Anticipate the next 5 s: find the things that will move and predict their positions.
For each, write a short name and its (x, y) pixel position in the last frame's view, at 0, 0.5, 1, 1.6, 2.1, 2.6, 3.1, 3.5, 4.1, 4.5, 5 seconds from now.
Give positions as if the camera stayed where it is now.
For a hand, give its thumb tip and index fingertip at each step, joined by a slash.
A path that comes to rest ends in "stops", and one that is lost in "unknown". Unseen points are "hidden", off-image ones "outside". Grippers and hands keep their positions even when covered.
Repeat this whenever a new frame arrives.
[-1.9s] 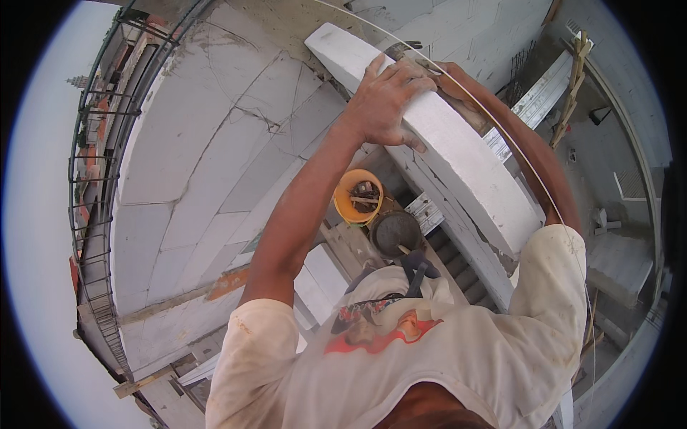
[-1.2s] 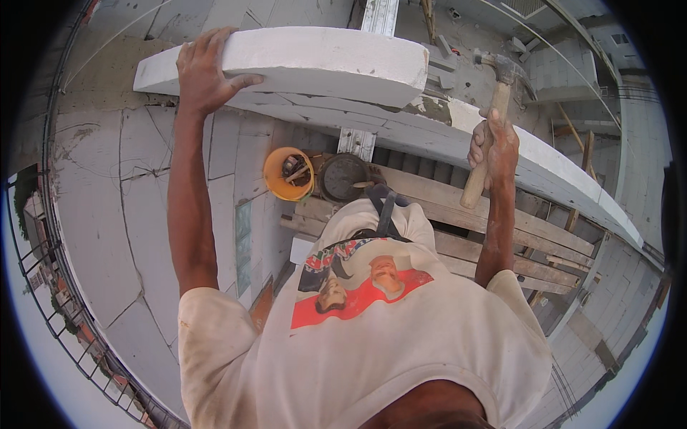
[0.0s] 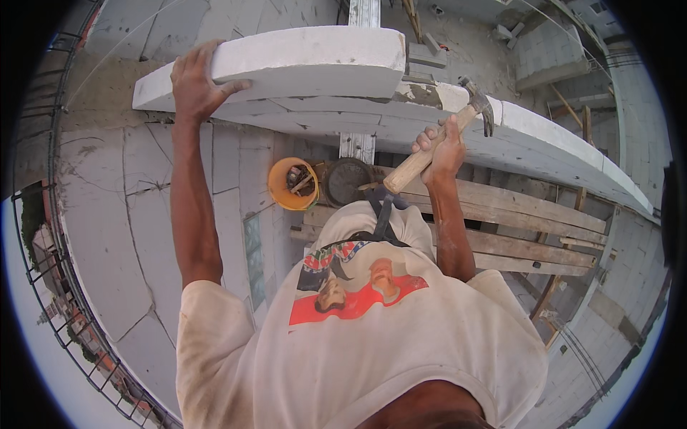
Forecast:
claw hammer with wooden handle: (445, 134) (425, 131) (473, 56) (151, 24) (155, 60) (150, 59) outside (300, 0) (445, 31) (550, 136) (569, 148)
left hand: (250, 84)/(221, 42) (251, 88)/(220, 43) (258, 87)/(222, 43) (261, 85)/(226, 42) (260, 85)/(225, 42) (262, 83)/(227, 41) (259, 84)/(207, 38) (253, 80)/(213, 41) (252, 85)/(212, 36) (251, 111)/(211, 90) (306, 248)/(297, 234)
right hand: (446, 116)/(435, 121) (420, 117)/(414, 130) (452, 40)/(442, 44) (161, 35)/(147, 27) (173, 60)/(167, 49) (165, 57)/(154, 53) (227, 6)/outside (304, 16)/(290, 2) (449, 43)/(440, 8) (563, 140)/(565, 130) (583, 152)/(581, 143)

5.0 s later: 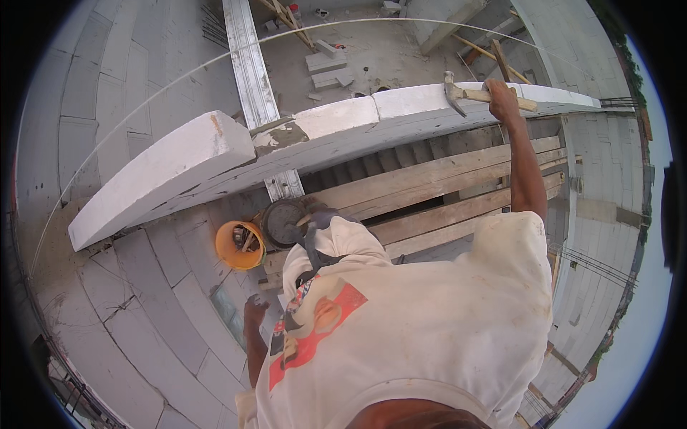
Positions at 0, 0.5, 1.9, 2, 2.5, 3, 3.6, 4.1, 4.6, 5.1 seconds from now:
pointed masonry trowel: (302, 222) (302, 222) (297, 222) (297, 218) (298, 216) (287, 224) (224, 265) (78, 234) (83, 213) (84, 202)
left hand: (268, 301)/(255, 291) (297, 296)/(287, 293) (354, 269)/(350, 281) (355, 269)/(352, 281) (355, 271)/(351, 281) (352, 270)/(349, 281) (335, 288)/(333, 288) (347, 316)/(346, 318) (355, 317)/(354, 319) (345, 321)/(343, 323)
right hand: (495, 96)/(490, 88) (496, 92)/(486, 84) (310, 218)/(306, 210) (310, 219)/(309, 210) (315, 217)/(311, 208) (313, 210)/(309, 208) (264, 262)/(260, 264) (102, 236)/(104, 225) (108, 219)/(109, 211) (106, 204)/(110, 200)

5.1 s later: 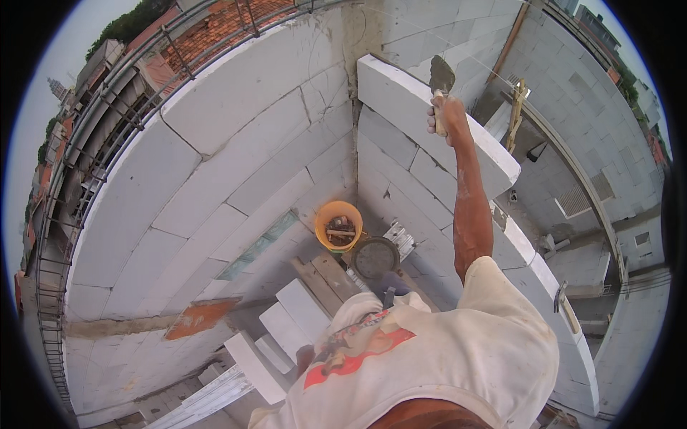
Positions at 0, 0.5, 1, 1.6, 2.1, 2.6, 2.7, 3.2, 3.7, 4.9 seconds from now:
pointed masonry trowel: (441, 82) (376, 72) (349, 104) (370, 72) (364, 59) (366, 75) (380, 85) (414, 183) (391, 271) (423, 155)
left hand: (317, 352)/(314, 351) (318, 356)/(314, 355) (319, 355)/(315, 353) (322, 356)/(316, 354) (319, 361)/(316, 359) (310, 358)/(307, 353) (308, 356)/(305, 353) (333, 342)/(330, 337) (382, 335)/(356, 338) (335, 320)/(332, 320)
right hand: (435, 99)/(431, 101) (365, 77)/(357, 85) (340, 110)/(336, 116) (347, 72)/(343, 74) (342, 58)/(338, 58) (349, 84)/(347, 86) (363, 95)/(360, 97) (408, 210)/(401, 209) (394, 277)/(398, 274) (416, 195)/(410, 187)

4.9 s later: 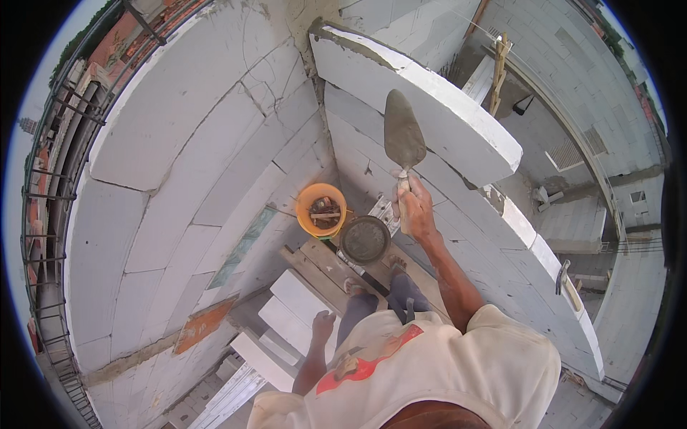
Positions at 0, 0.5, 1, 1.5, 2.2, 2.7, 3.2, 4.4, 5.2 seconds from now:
pointed masonry trowel: (404, 139) (390, 99) (501, 125) (390, 215) (374, 248) (322, 273) (284, 299) (286, 298) (385, 237)
short cut white concrete block: (279, 346) (279, 346) (279, 346) (279, 346) (279, 346) (279, 346) (278, 345) (299, 352) (339, 288)
left hand: (332, 314)/(329, 313) (317, 334)/(312, 337) (319, 316)/(319, 323) (349, 316)/(349, 322) (385, 313)/(387, 328) (327, 342)/(327, 352) (287, 348)/(278, 362) (323, 365)/(309, 377) (365, 299)/(346, 311)
right hand: (399, 190)/(392, 179) (390, 151)/(399, 131) (507, 159)/(507, 162) (398, 248)/(403, 245) (387, 259)/(391, 257) (342, 288)/(341, 281) (305, 307)/(298, 301) (305, 305)/(301, 298) (388, 238)/(393, 232)

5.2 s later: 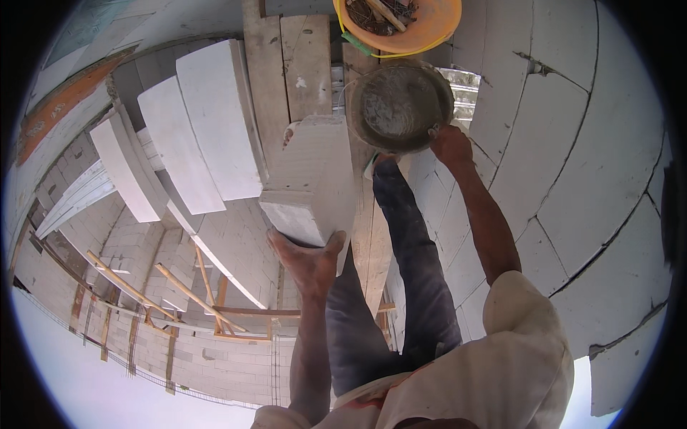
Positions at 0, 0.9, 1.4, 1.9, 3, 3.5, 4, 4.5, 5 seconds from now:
pointed masonry trowel: (427, 127) (399, 126) (414, 170) (414, 181) hidden (397, 134) stops
short cut white concrete block: (309, 188) (391, 168) (387, 175) (378, 168) hidden hidden hidden hidden hidden
left hand: (338, 235)/(284, 219) (364, 214)/(334, 174) (370, 207)/(339, 170) (367, 206)/(330, 172) outside/(577, 421) (362, 346)/(341, 259) (266, 282)/(259, 269) (288, 284)/(283, 275) (286, 279)/(284, 274)
right hand: (429, 133)/(440, 132) (436, 156)/(437, 141) (448, 200)/(455, 186) (435, 211)/(443, 203) outside/(595, 405) unknown

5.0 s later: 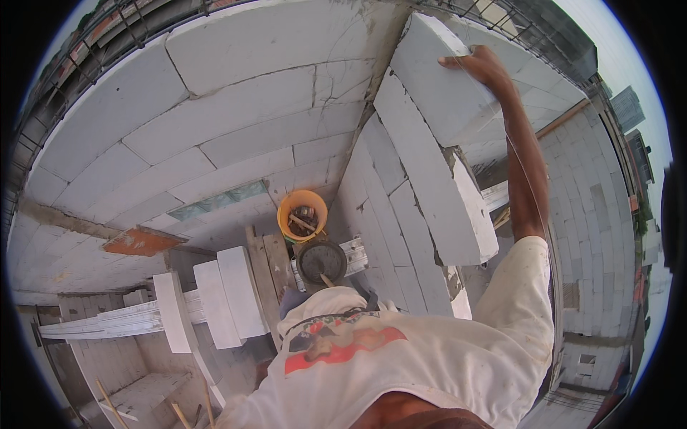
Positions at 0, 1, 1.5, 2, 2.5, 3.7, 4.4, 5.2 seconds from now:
claw hammer with wooden handle: (485, 387) (485, 387) (485, 387) (485, 387) (485, 387) (472, 391) (436, 238) (434, 169)
left hand: (274, 345)/(274, 346) (258, 288)/(256, 283) (403, 94)/(391, 84) (409, 113)/(401, 94) (336, 180)/(330, 170) (284, 281)/(279, 278) (428, 47)/(456, 25) (418, 44)/(421, 38)
right hand: (444, 62)/(461, 63) (478, 98)/(495, 94) (441, 117)/(478, 108) (436, 118)/(474, 112) (438, 221)/(462, 210) (465, 394)/(472, 395) (423, 236)/(413, 236) (443, 159)/(429, 164)

